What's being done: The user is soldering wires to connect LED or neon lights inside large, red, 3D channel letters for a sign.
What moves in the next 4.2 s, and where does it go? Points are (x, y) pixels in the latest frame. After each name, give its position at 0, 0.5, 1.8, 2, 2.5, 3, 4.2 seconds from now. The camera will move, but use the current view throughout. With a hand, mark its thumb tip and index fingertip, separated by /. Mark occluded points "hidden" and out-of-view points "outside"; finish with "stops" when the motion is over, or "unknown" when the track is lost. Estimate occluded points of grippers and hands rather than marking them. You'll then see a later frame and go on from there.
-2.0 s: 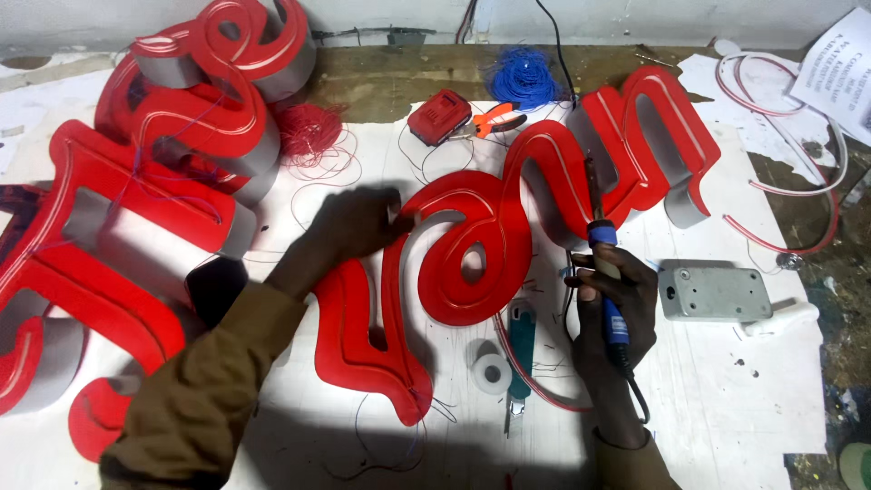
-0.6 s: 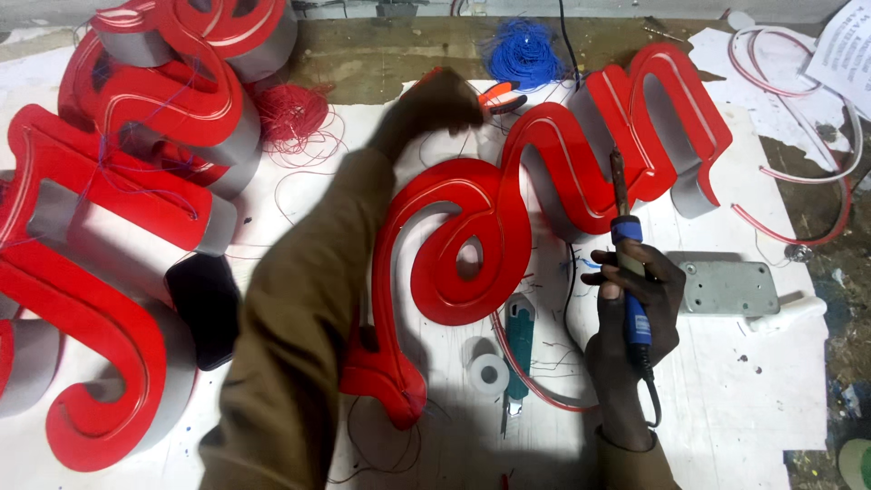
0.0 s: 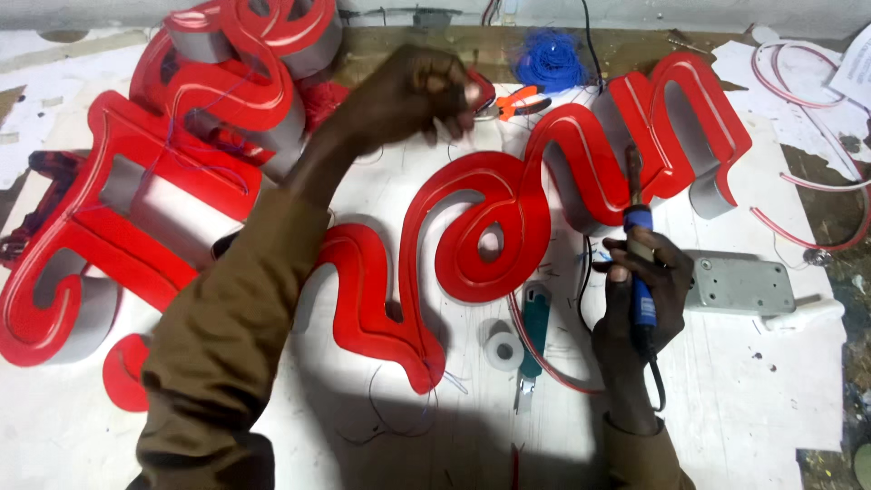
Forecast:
blue soldering iron: (640, 242) (528, 251) (533, 257) (529, 262) (533, 261) (644, 285) (643, 305)
red joined channel letters "rown": (528, 197) (518, 201) (519, 163) stops
short thin red wire: hidden hidden (450, 279) (452, 282) (469, 302) (481, 289) (514, 280)
left hand: (481, 93)/(468, 111) (422, 269)/(417, 269) (435, 290)/(443, 303) (434, 294)/(439, 307) (459, 306)/(472, 301) (468, 293)/(471, 297) (504, 292)/(495, 297)
right hand: (620, 269)/(622, 257) (489, 300)/(494, 268) (465, 299)/(470, 282) (469, 301)/(463, 296) (494, 312)/(488, 304) (656, 307)/(670, 279) (697, 309)/(692, 305)

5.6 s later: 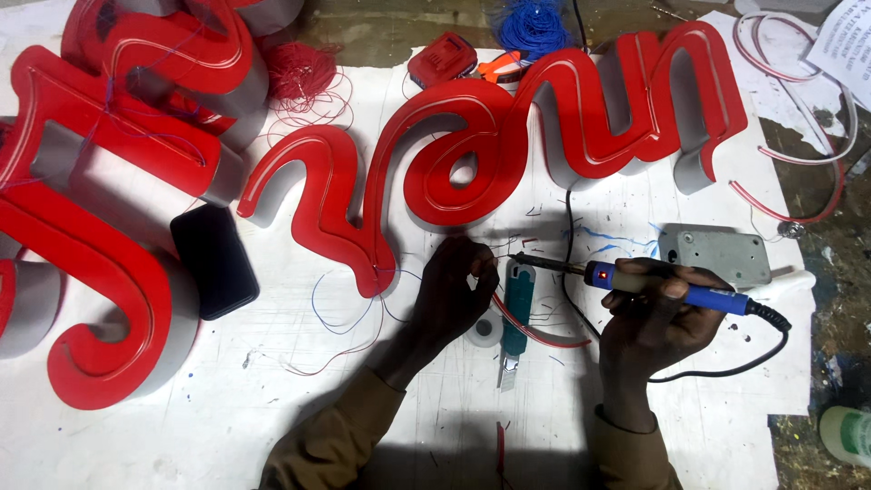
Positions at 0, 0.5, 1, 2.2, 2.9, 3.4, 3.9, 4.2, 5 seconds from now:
blue soldering iron: (631, 279) (630, 280) (630, 281) (634, 278) (569, 262) (486, 272) (474, 270) (471, 269) (460, 273)
short thin red wire: (501, 255) (500, 253) (498, 255) hidden hidden (389, 276) (382, 274) stops
left hand: (487, 265)/(478, 276) (488, 263)/(481, 271) (488, 263)/(480, 271) (364, 286)/(367, 290) (377, 292)/(375, 295) (379, 286)/(376, 290) stops
right hand: (680, 282)/(683, 276) (683, 284)/(685, 278) (687, 286)/(686, 276) (704, 282)/(680, 274) (617, 263)/(628, 263) (504, 272)/(515, 266) (493, 268)/(498, 260) (486, 262)/(498, 259) (469, 273)/(483, 264)

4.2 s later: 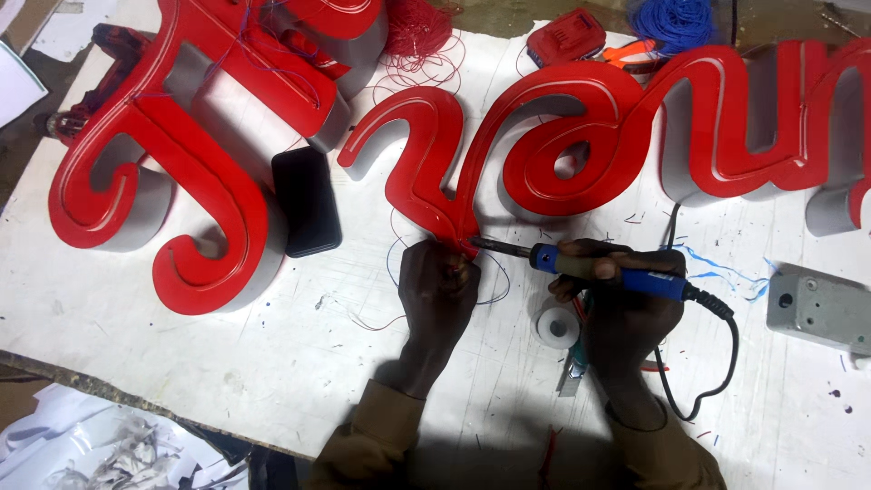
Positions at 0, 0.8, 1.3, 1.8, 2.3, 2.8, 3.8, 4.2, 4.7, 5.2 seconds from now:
blue soldering iron: (577, 264) (564, 266) (598, 275) (607, 271) (619, 272) (614, 264) (507, 204) (488, 217) (509, 211) (616, 249)
short thin red wire: (464, 249) (459, 249) (456, 242) (453, 235) (452, 233) (455, 239) (477, 260) (469, 268) (445, 270) (461, 258)
left hand: (462, 260)/(459, 265) (460, 256)/(455, 262) (420, 241)/(425, 241) (444, 234)/(449, 231) (444, 238)/(439, 233) (449, 248)/(439, 243) (479, 281)/(479, 278) (461, 279)/(469, 284) (439, 268)/(439, 267) (453, 270)/(452, 268)
right hand: (599, 261)/(610, 260) (578, 268)/(590, 261) (627, 278)/(651, 278) (644, 272)/(659, 271) (661, 278)/(681, 276) (651, 267)/(673, 268) (492, 255)/(486, 242) (488, 268)/(469, 269) (506, 255)/(495, 247) (655, 256)/(664, 242)

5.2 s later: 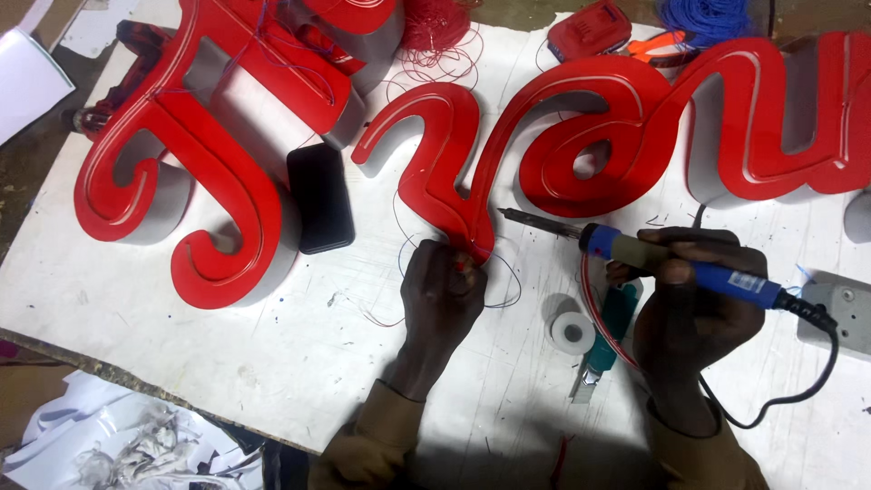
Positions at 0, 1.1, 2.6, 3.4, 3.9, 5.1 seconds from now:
blue soldering iron: (634, 253) (581, 267) (592, 270) (592, 264) (624, 258) (576, 270)
left hand: (464, 270)/(462, 268) (461, 264)/(461, 265) (465, 260)/(459, 266) (471, 260)/(468, 255) (466, 254)/(465, 261) (471, 253)/(457, 264)
right hand: (676, 262)/(686, 247) (599, 265)/(614, 260) (615, 265)/(629, 267) (621, 256)/(636, 258) (657, 252)/(674, 251) (597, 261)/(613, 264)

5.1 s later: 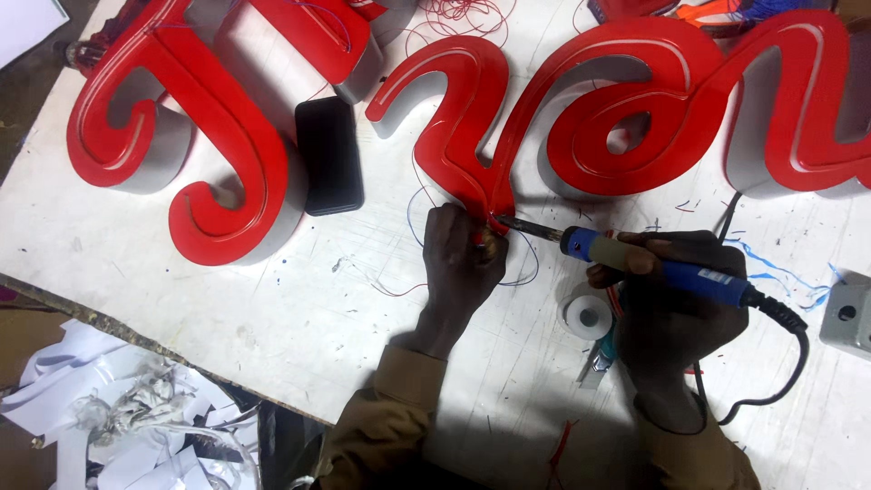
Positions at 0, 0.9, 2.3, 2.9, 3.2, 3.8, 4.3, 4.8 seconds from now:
blue soldering iron: (612, 253) (613, 263) (602, 272) (630, 174) (608, 171) (597, 183) (594, 186) (603, 184)
right hand: (638, 244)/(655, 249) (638, 258)/(660, 267) (618, 268)/(651, 272) (667, 122)/(653, 156) (644, 118)/(617, 149) (620, 136)/(623, 163) (617, 141)/(634, 162) (630, 135)/(645, 163)

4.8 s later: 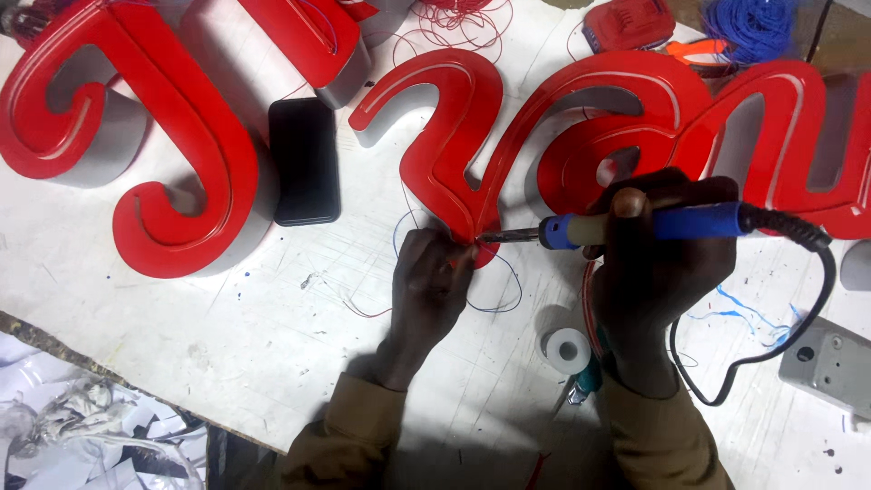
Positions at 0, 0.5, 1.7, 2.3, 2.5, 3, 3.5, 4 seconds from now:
blue soldering iron: (599, 229) (614, 229) (651, 225) (658, 227) (651, 230) (624, 233) (627, 230) (607, 236)
right hand: (632, 183)/(643, 211) (649, 181)/(667, 209) (697, 183)/(691, 208) (705, 187)/(692, 208) (697, 191)/(695, 212) (659, 189)/(661, 215) (666, 184)/(663, 213) (634, 191)/(649, 218)

